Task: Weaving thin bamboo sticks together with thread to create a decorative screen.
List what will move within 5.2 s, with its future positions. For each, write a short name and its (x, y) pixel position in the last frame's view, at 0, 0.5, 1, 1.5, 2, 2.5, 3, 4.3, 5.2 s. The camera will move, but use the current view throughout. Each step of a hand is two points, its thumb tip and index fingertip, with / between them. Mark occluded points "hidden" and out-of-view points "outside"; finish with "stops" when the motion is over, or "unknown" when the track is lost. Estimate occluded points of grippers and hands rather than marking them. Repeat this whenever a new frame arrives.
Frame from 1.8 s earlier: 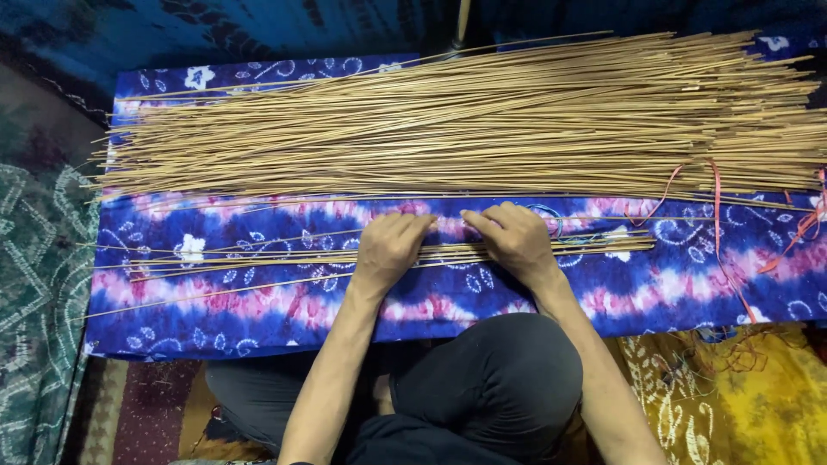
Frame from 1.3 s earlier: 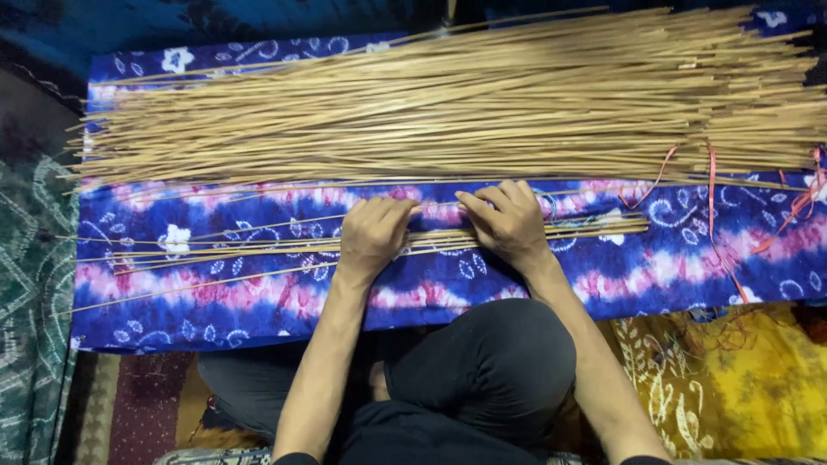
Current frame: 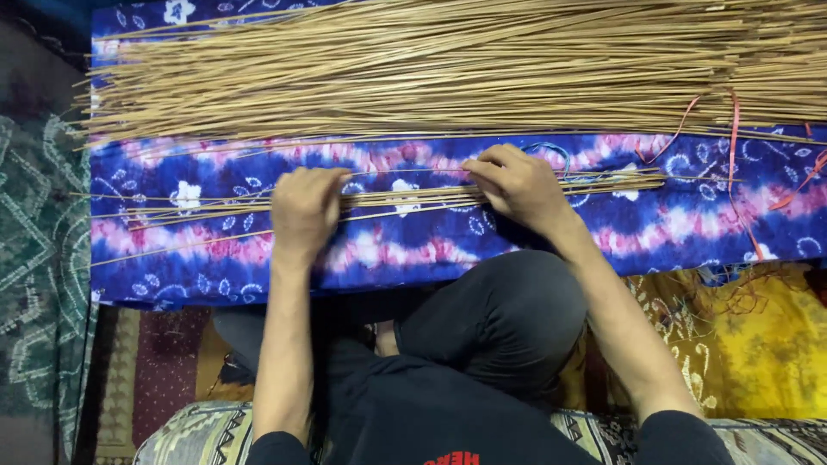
small bundle of bamboo sticks: (385, 199) (394, 204) (415, 209) (437, 205) (432, 200) (413, 213) (406, 199) (366, 194) (380, 193)
single thin bamboo stick: (385, 171) (398, 195) hidden hidden hidden hidden hidden hidden hidden
blue string loop: (548, 155) (548, 155) (568, 152) (619, 141) (822, 110) (797, 113) stops
left hand: (346, 176)/(348, 175) (427, 200)/(429, 185) (449, 212)/(454, 190) (511, 198)/(500, 194) (506, 196)/(503, 187) (487, 214)/(491, 195) (506, 207)/(497, 197) (461, 193)/(457, 188) (436, 190)/(446, 181)
right hand: (473, 171)/(468, 169) (461, 196)/(457, 191) (539, 170)/(558, 141) (601, 155)/(600, 147) (726, 131)/(750, 103) (700, 154)/(653, 153) (748, 168)/(666, 148) (525, 193)/(517, 184) (502, 189)/(483, 181)

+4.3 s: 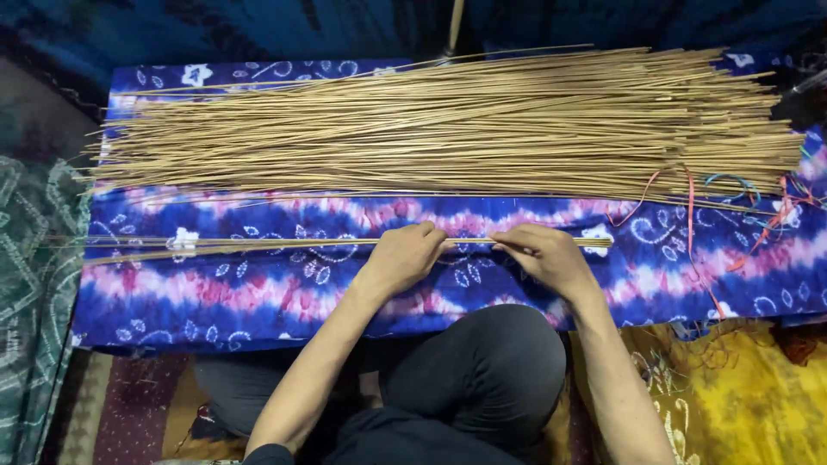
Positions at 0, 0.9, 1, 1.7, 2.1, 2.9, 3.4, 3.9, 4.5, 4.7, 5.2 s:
small bundle of bamboo sticks: (355, 242) (369, 241) (372, 241) stops
single thin bamboo stick: hidden hidden hidden hidden hidden (373, 177) (335, 219) (334, 234) (345, 238) stops
left hand: (443, 245)/(439, 240) (421, 241)/(430, 233) (420, 240)/(430, 231) (416, 202)/(420, 185) (407, 160)/(407, 152) (439, 171)/(443, 164) (425, 217)/(429, 214) (441, 224)/(443, 222) (441, 226)/(442, 223) (446, 230)/(448, 227) (433, 228)/(435, 224)
right hand: (501, 247)/(494, 239) (481, 243)/(464, 235) (482, 244)/(466, 235) (481, 199)/(479, 187) (469, 157)/(469, 147) (451, 169)/(449, 166) (487, 218)/(479, 214) (497, 220)/(489, 208) (481, 225)/(472, 218) (463, 230)/(455, 223) (476, 226)/(467, 222)

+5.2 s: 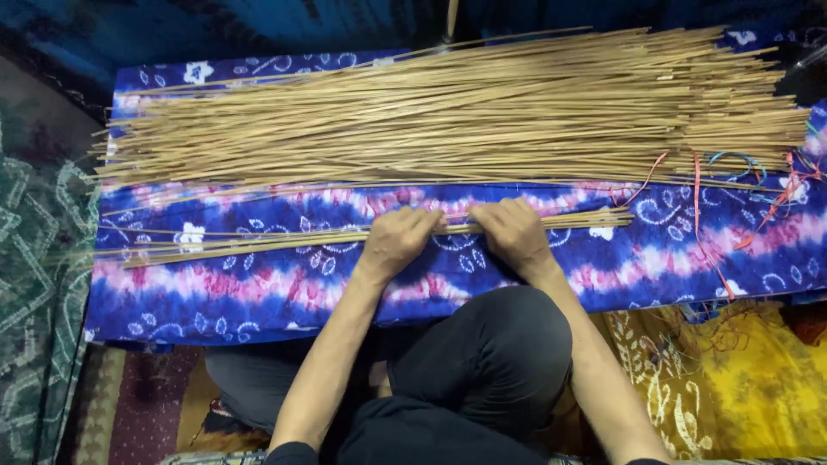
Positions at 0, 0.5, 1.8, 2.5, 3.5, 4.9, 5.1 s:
single thin bamboo stick: (349, 232) (360, 213) (380, 211) (381, 213) (385, 218) stops
left hand: (435, 217)/(438, 213) (427, 205)/(427, 201) (419, 206)/(418, 203) (421, 206)/(422, 203) (435, 214)/(420, 219) (439, 212)/(416, 217) (440, 212)/(413, 217)
right hand: (479, 213)/(469, 210) (484, 206)/(477, 197) (467, 204)/(459, 196) (472, 201)/(467, 197) (465, 211)/(460, 208) stops

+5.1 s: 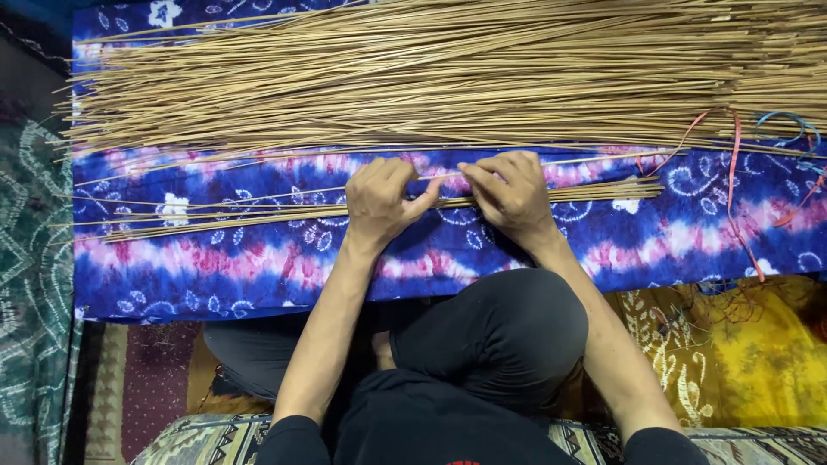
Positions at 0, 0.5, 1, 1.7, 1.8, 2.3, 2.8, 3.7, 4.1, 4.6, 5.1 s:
single thin bamboo stick: (384, 182) (384, 182) (384, 182) (388, 182) (387, 181) (388, 173) (395, 174) (426, 181) (459, 185) (487, 171) (513, 178)
left hand: (439, 179)/(409, 185) (436, 180)/(412, 187) (440, 183)/(407, 195) (443, 181)/(403, 192) (441, 181)/(406, 192) (428, 174)/(414, 170) (425, 174)/(419, 170) (419, 181)/(415, 180) (419, 185)/(417, 183) (406, 177)/(404, 172) (421, 184)/(421, 181)

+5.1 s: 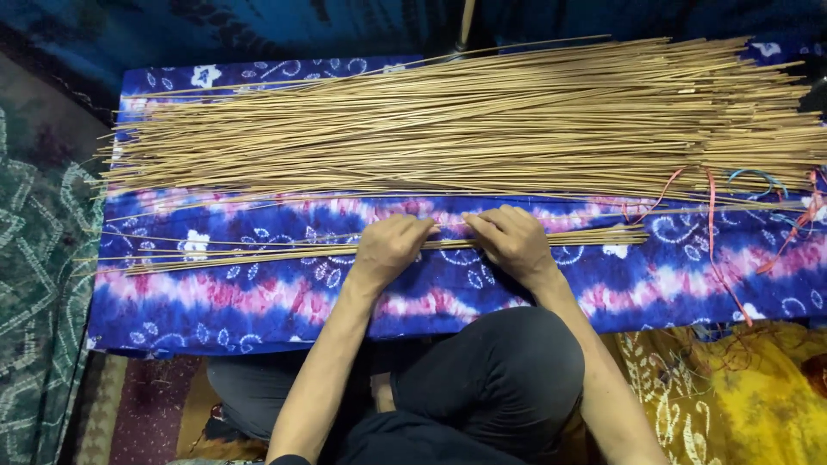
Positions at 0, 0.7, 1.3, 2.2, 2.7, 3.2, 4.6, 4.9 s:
single thin bamboo stick: (514, 221) (531, 224) (543, 224) (551, 234) (569, 226) (589, 226) stops
left hand: (429, 225)/(429, 222) (432, 227)/(432, 225) (444, 233)/(444, 228) (435, 232)/(439, 229) (432, 228)/(435, 226) (429, 226)/(432, 201) (424, 221)/(435, 222) (396, 209)/(409, 211)

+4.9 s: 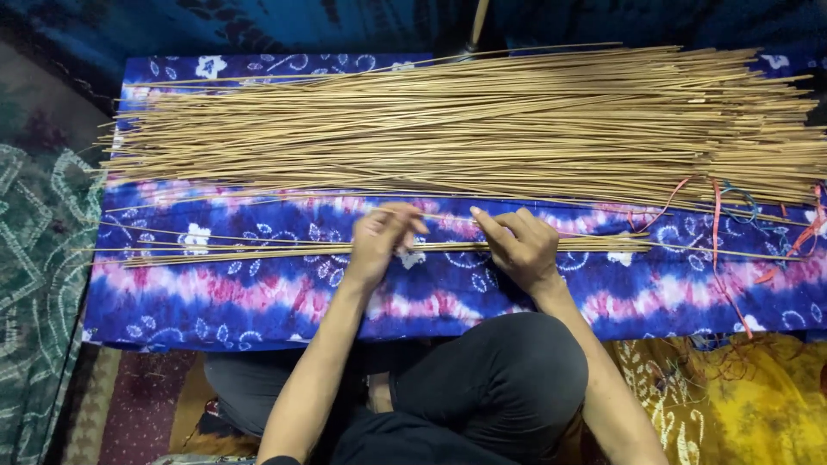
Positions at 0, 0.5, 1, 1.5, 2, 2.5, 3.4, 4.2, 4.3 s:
single thin bamboo stick: (594, 238) (516, 229) (444, 226) (397, 232) (341, 211) (368, 227) (383, 221) (379, 229) (371, 227)
left hand: (403, 210)/(416, 212) (431, 223)/(444, 224) (435, 225)/(446, 225) (447, 228)/(457, 228) (418, 212)/(429, 210) (436, 221)/(443, 215) (436, 217)/(440, 212) (452, 227)/(456, 220) (448, 225)/(454, 218)
right hand: (486, 221)/(476, 213) (482, 220)/(476, 214) (480, 222)/(475, 213) (478, 222)/(468, 214) (483, 220)/(481, 211) (483, 224)/(477, 220) (479, 220)/(473, 218) (469, 231)/(459, 225) (472, 230)/(459, 224)

